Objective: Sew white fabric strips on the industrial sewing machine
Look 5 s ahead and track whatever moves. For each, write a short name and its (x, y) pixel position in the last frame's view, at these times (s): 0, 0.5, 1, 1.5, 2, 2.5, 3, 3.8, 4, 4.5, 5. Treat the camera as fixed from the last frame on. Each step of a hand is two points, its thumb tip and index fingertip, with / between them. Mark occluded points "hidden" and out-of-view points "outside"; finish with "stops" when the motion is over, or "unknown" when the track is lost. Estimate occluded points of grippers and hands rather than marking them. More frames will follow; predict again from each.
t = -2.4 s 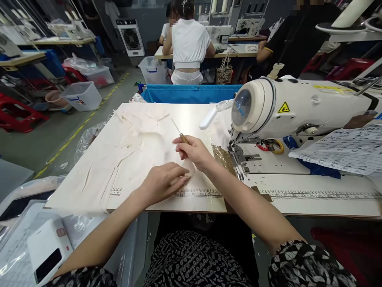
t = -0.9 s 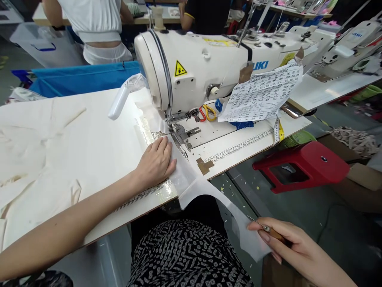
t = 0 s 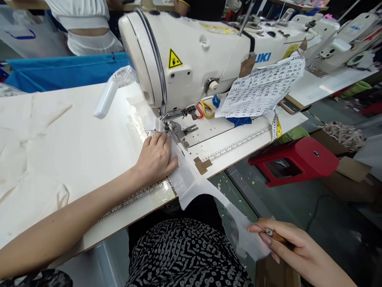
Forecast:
wooden-handled awl: (268, 232) (256, 229) (252, 225) (245, 216) (232, 203) (217, 189) (204, 175) (199, 181) (199, 181) (196, 177) (190, 173)
curved white fabric piece: (192, 183) (190, 179) (187, 174) (183, 168) (182, 159) (181, 154) (182, 151) (180, 165) (179, 164) (177, 161) (175, 154)
left hand: (176, 155)/(170, 138) (175, 151)/(170, 136) (174, 149)/(171, 136) (174, 150)/(173, 141) (173, 151)/(174, 140) (173, 149)/(172, 139) (172, 145)/(169, 137) (167, 143)/(170, 135) (167, 145)/(169, 135) (170, 149)/(173, 139) (170, 147)/(172, 138)
right hand: (262, 233)/(247, 231) (248, 229)/(236, 229) (246, 224)/(232, 225) (238, 216)/(226, 218) (226, 204)/(215, 206) (213, 193)/(202, 192) (201, 180)/(192, 177) (195, 183)/(187, 181) (196, 184)/(187, 181) (192, 180)/(184, 179) (189, 178)/(177, 175)

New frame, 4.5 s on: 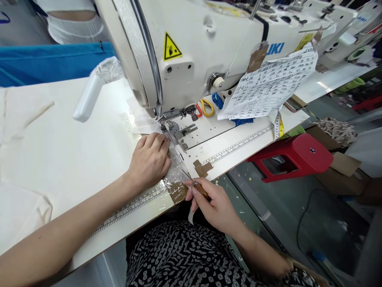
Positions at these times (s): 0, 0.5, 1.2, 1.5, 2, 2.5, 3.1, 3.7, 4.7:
wooden-handled awl: (196, 184) (190, 180) (187, 175) (182, 152) (176, 143) (176, 143) (176, 144) (188, 168) (214, 197)
curved white fabric piece: (175, 166) (173, 158) (171, 161) (173, 150) (172, 148) (171, 147) (169, 147) (178, 164) (198, 196)
left hand: (168, 152)/(170, 141) (167, 151)/(169, 140) (162, 136)/(161, 137) (162, 137)/(162, 137) (162, 137)/(164, 136) (162, 136)/(165, 135) (163, 134)/(160, 136) (162, 142)/(170, 140) (163, 148)/(171, 139)
right hand: (192, 188)/(183, 187) (189, 187)/(176, 183) (187, 181)/(178, 173) (185, 157)/(180, 152) (181, 154)/(176, 151) (181, 153)/(176, 149) (181, 153)/(175, 149) (193, 173)/(186, 169) (210, 199)/(202, 200)

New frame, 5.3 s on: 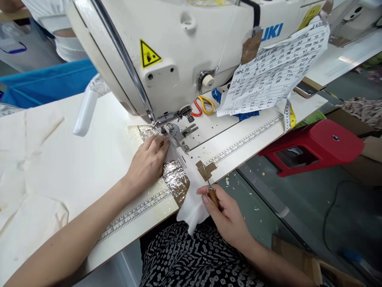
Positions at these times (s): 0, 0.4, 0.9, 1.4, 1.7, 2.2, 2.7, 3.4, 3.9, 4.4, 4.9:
wooden-handled awl: (211, 191) (203, 176) (195, 168) (187, 160) (185, 158) (171, 168) (181, 162) (177, 148) stops
curved white fabric piece: (195, 195) (188, 188) (182, 183) (179, 179) (176, 178) (168, 177) (170, 169) (166, 160) stops
left hand: (160, 152)/(171, 142) (158, 148)/(172, 143) (157, 148)/(169, 141) (157, 148)/(167, 141) (161, 151)/(168, 145) (162, 148)/(167, 141) (163, 138)/(162, 140) (162, 137)/(161, 141) (163, 137)/(161, 141) (162, 140)/(160, 139) (161, 138)/(159, 137)
right hand: (205, 194)/(198, 195) (200, 181)/(193, 181) (193, 173)/(186, 172) (185, 166)/(180, 165) (184, 165)/(178, 164) (174, 172)/(163, 167) (179, 170)/(176, 159) (181, 154)/(176, 150) stops

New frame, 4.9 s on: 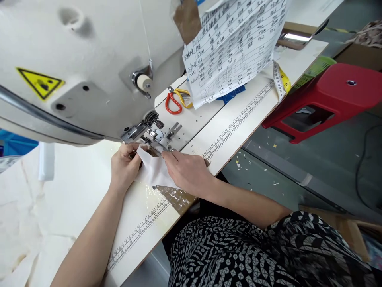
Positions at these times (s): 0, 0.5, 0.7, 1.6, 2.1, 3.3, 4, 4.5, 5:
wooden-handled awl: (161, 153) (161, 153) (161, 153) (160, 154) (160, 154) (193, 191) (188, 187) (184, 180) (180, 178)
curved white fabric piece: (155, 170) (154, 169) (154, 169) (155, 169) (156, 170) (174, 187) (174, 188) (176, 182) (170, 174)
left hand: (144, 150)/(144, 149) (143, 151)/(144, 148) (143, 151)/(144, 148) (145, 149)/(143, 150) (145, 151)/(145, 149) (155, 162)/(158, 152) (155, 167)/(156, 151) (159, 170)/(157, 152) (161, 173)/(162, 155)
right hand: (170, 161)/(164, 156) (168, 162)/(163, 156) (169, 161)/(163, 157) (168, 161)/(162, 155) (169, 162)/(162, 156) (202, 196)/(193, 192) (197, 191)/(187, 187) (191, 184)/(184, 180) (186, 181)/(179, 178)

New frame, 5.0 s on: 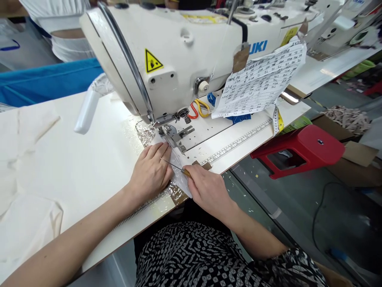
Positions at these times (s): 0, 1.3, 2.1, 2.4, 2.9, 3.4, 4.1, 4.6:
wooden-handled awl: (184, 171) (189, 172) (209, 171) (212, 171) (207, 170) (182, 171) (171, 162) (168, 168)
curved white fabric piece: (177, 165) (175, 165) (158, 144) (152, 139) (146, 134) (142, 129) (140, 129) (137, 121)
left hand: (170, 162)/(173, 147) (171, 160)/(172, 146) (170, 161)/(171, 147) (171, 161)/(171, 147) (170, 159)/(170, 146) (164, 152)/(165, 141) (161, 153)/(164, 142) (154, 146)/(159, 140)
right hand: (190, 175)/(183, 171) (192, 177)/(186, 174) (211, 177)/(205, 175) (213, 176)/(207, 173) (207, 175)/(203, 168) (178, 169)/(171, 165) (171, 161)/(168, 157) (172, 174)/(166, 164)

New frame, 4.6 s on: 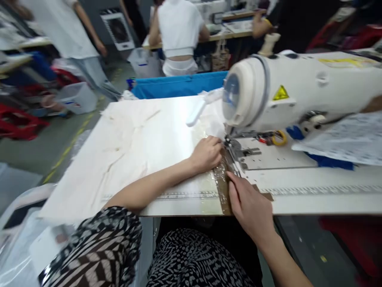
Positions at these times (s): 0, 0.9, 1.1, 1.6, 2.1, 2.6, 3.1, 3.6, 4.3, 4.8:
wooden-handled awl: (229, 176) (233, 186) (205, 170) (201, 159) (239, 213) (270, 241) (250, 225) outside outside (328, 285)
curved white fabric piece: hidden (93, 180) (122, 167) (175, 184) (190, 197) (207, 173) (201, 179) (233, 202) (241, 203) (241, 202)
left hand: (218, 152)/(221, 148) (99, 146)/(102, 147) (135, 153)/(138, 152) (182, 176)/(184, 175) (183, 172)/(185, 165) (195, 151)/(193, 139) (193, 157)/(193, 145) (218, 174)/(217, 157) (228, 172)/(223, 153) (231, 169)/(226, 151)
right hand: (231, 183)/(227, 171) (224, 186)/(221, 183) (198, 173)/(191, 164) (187, 168)/(188, 164) (229, 217)/(223, 217) (258, 246)/(246, 244) (245, 232)/(230, 225) outside/(286, 283) (318, 286)/(293, 281) (315, 278)/(288, 275)

